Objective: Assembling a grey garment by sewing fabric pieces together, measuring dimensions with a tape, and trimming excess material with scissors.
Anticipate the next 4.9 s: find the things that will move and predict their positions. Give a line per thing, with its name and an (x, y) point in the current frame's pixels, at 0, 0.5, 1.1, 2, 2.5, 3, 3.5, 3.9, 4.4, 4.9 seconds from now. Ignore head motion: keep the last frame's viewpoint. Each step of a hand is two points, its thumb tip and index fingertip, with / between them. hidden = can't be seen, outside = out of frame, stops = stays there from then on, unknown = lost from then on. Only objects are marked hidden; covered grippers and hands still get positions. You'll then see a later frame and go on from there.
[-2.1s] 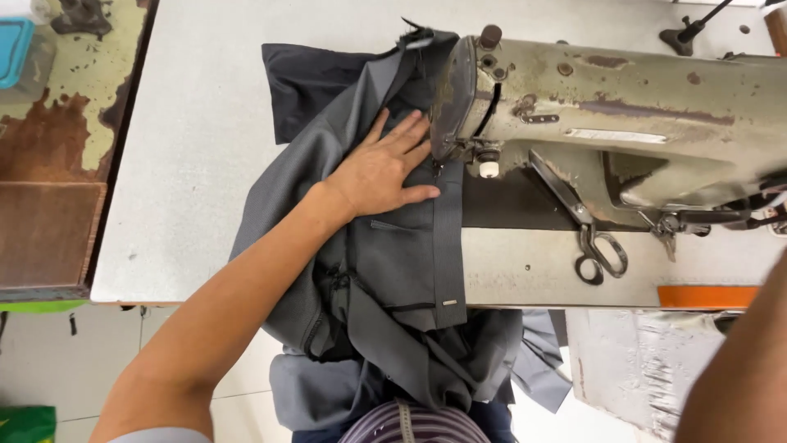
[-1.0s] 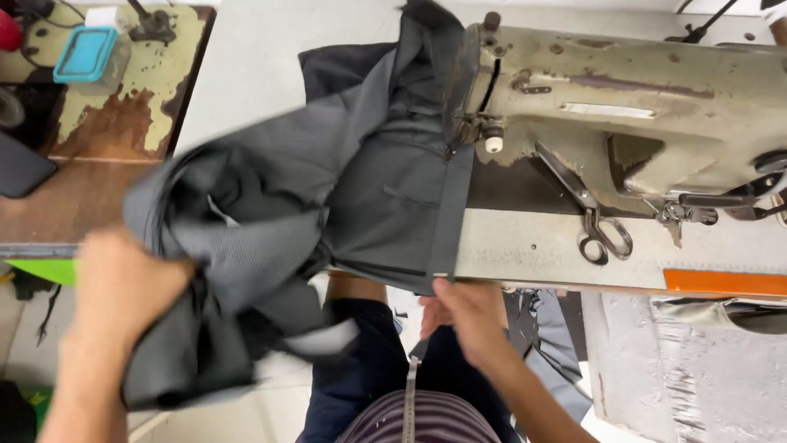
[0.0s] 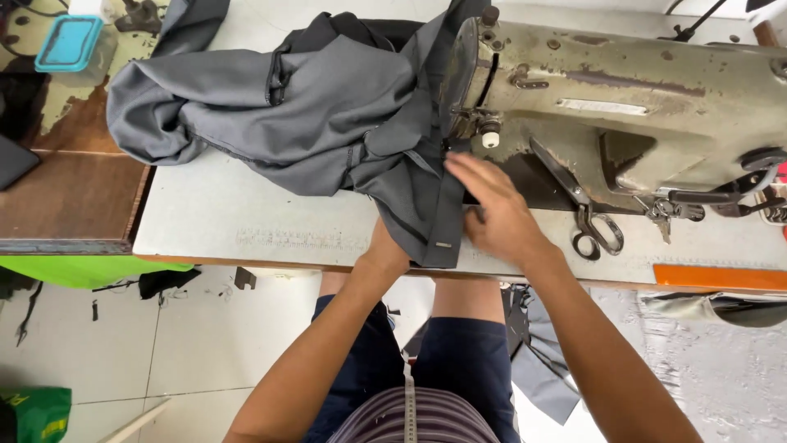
grey trousers: (326, 123) (325, 126) (327, 122) (317, 128) (317, 113) (322, 97) (323, 99) (322, 115) stops
left hand: (430, 214)/(432, 220) (426, 226)/(412, 245) (391, 305)/(382, 302) (430, 187)/(433, 156) (431, 168)/(435, 137) (431, 155)/(436, 124) (434, 215)/(441, 199) (391, 237)/(410, 213) (444, 202)/(451, 199) (430, 176)/(423, 188)
right hand: (475, 211)/(449, 166) (434, 213)/(435, 202) (464, 236)/(434, 214) (480, 246)/(441, 219) (481, 222)/(441, 195) (479, 201)/(444, 176) (449, 219)/(447, 202) (448, 217)/(448, 212) (450, 194)/(441, 180) (436, 183)/(435, 185)

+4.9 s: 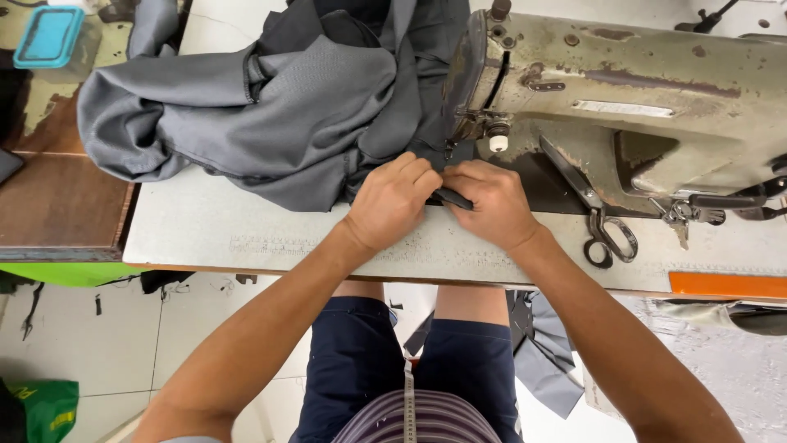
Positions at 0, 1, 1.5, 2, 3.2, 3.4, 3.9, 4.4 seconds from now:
grey trousers: (314, 116) (308, 110) (305, 102) (303, 91) (308, 88) (309, 84) (301, 87) (290, 83)
left hand: (433, 178)/(426, 190) (431, 229)/(435, 224) (433, 214)/(439, 208) (436, 193)/(437, 190) (456, 158)/(459, 153) (459, 156)/(458, 153) (462, 165)/(456, 169) (445, 171)/(447, 157)
right hand: (440, 184)/(438, 187) (457, 238)/(449, 209) (459, 213)/(450, 194) (459, 199)/(451, 181) (470, 158)/(472, 150) (468, 159)/(470, 148) (465, 165)/(467, 152) (453, 166)/(452, 168)

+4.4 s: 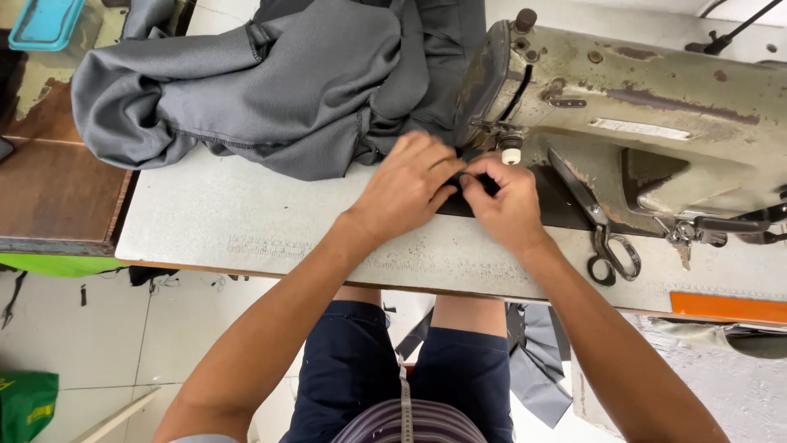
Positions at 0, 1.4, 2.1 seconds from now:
left hand: (455, 181)/(458, 167) (430, 190)/(446, 182) (428, 178)/(449, 164)
right hand: (461, 176)/(461, 178) (481, 201)/(461, 177) (641, 222)/(663, 194)

